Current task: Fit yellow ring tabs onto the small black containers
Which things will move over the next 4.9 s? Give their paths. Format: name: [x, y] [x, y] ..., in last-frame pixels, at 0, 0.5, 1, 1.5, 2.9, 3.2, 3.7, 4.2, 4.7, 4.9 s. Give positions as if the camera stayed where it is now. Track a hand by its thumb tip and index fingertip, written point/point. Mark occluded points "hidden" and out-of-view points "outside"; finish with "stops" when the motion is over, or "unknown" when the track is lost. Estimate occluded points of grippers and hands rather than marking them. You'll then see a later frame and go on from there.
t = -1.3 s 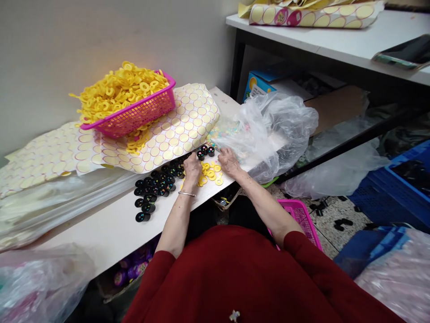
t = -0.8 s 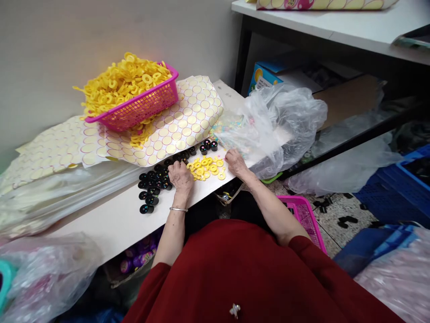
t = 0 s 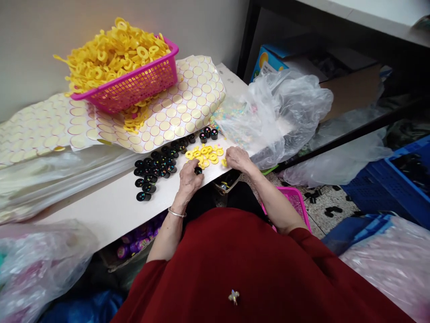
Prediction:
small black container: [198, 170] [201, 173] [208, 173] [210, 176] [222, 138] [220, 137] [217, 139] stops
small black container: hidden hidden hidden hidden hidden hidden hidden hidden [187, 151] [203, 166]
left hand: [200, 174]/[200, 162] [205, 175]/[201, 170] [210, 177]/[209, 171] [211, 177]/[212, 172] [222, 154]/[219, 153] [215, 162]/[213, 161] [192, 154]/[196, 155] [187, 149]/[184, 151] [191, 150]/[187, 150] [204, 166]/[200, 162]
right hand: [229, 156]/[226, 158] [226, 156]/[225, 158] [223, 159]/[222, 162] [209, 172]/[211, 176] [221, 139]/[221, 139] [216, 139]/[216, 138] [212, 153]/[213, 157] [216, 155]/[213, 153] [226, 158]/[223, 160] [220, 158]/[217, 161]

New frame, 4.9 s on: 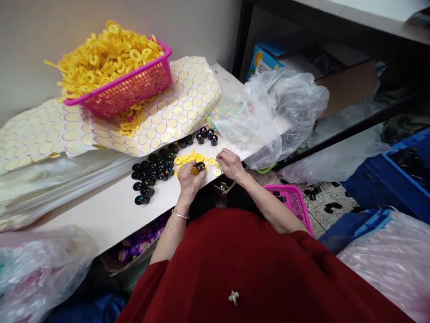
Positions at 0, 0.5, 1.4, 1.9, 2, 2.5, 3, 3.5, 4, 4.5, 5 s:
small black container: [200, 167] [204, 174] [200, 163] [204, 141] stops
small black container: hidden hidden hidden hidden hidden hidden hidden hidden hidden [184, 171] [208, 180]
left hand: [202, 167]/[198, 163] [205, 176]/[204, 174] [203, 164]/[199, 160] [209, 144]/[206, 142] [209, 144]/[205, 143] [180, 152]/[180, 153] [218, 172]/[214, 170] [174, 171]/[163, 172] [173, 171]/[167, 171] [187, 173]/[182, 167] [213, 182]/[209, 175]
right hand: [217, 158]/[215, 161] [206, 172]/[205, 175] [284, 202]/[282, 201] [271, 205]/[267, 210] [275, 206]/[272, 210] [245, 171]/[240, 169] [224, 149]/[221, 150] [225, 149]/[222, 150] [225, 150]/[223, 152] [214, 160]/[214, 164] [213, 177]/[211, 182]

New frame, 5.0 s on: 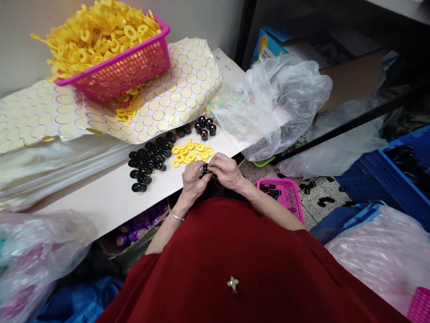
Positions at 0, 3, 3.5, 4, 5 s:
small black container: [205, 169] [197, 133] stops
left hand: [210, 171]/[206, 165] [175, 174]/[176, 172] [211, 158]/[204, 152] [206, 148]/[205, 151] [183, 176]/[182, 175]

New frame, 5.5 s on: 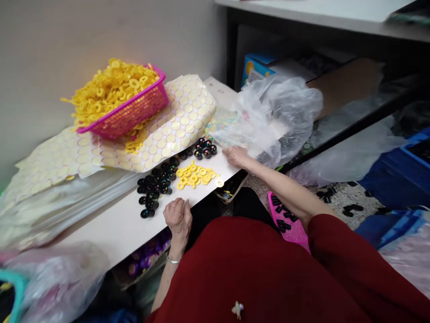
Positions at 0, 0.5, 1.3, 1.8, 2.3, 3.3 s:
left hand: [186, 202]/[184, 201] [170, 192]/[162, 191] [205, 188]/[199, 182] [206, 189]/[201, 184] [204, 191]/[203, 186] [204, 187]/[199, 181]

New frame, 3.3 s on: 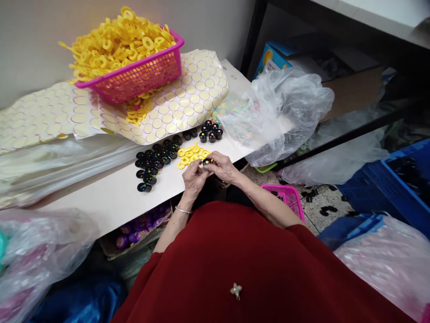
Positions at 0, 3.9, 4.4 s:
small black container: [207, 161] [223, 139] [223, 139]
left hand: [207, 168]/[202, 162] [243, 158]/[243, 157] [241, 158]/[244, 157]

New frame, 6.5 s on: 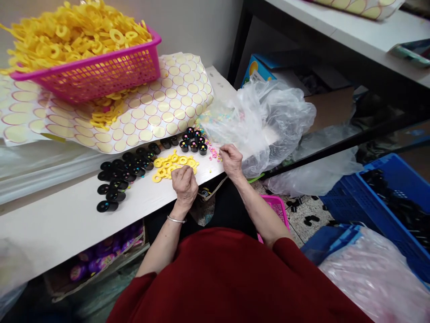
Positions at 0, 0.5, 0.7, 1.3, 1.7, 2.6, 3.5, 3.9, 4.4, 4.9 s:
small black container: [105, 206] [105, 206] [105, 206] [105, 206] [135, 199] [196, 183] [196, 182] [177, 160] [178, 147] [178, 148]
left hand: [191, 171]/[193, 169] [186, 177]/[187, 173] [185, 176]/[184, 171] [120, 201]/[88, 210] unknown
right hand: [220, 151]/[218, 152] [208, 169]/[208, 172] [217, 165]/[214, 167] [210, 168]/[208, 170] [212, 168]/[210, 170] [198, 179]/[196, 184] [199, 179]/[196, 181] [206, 165]/[202, 166] stops

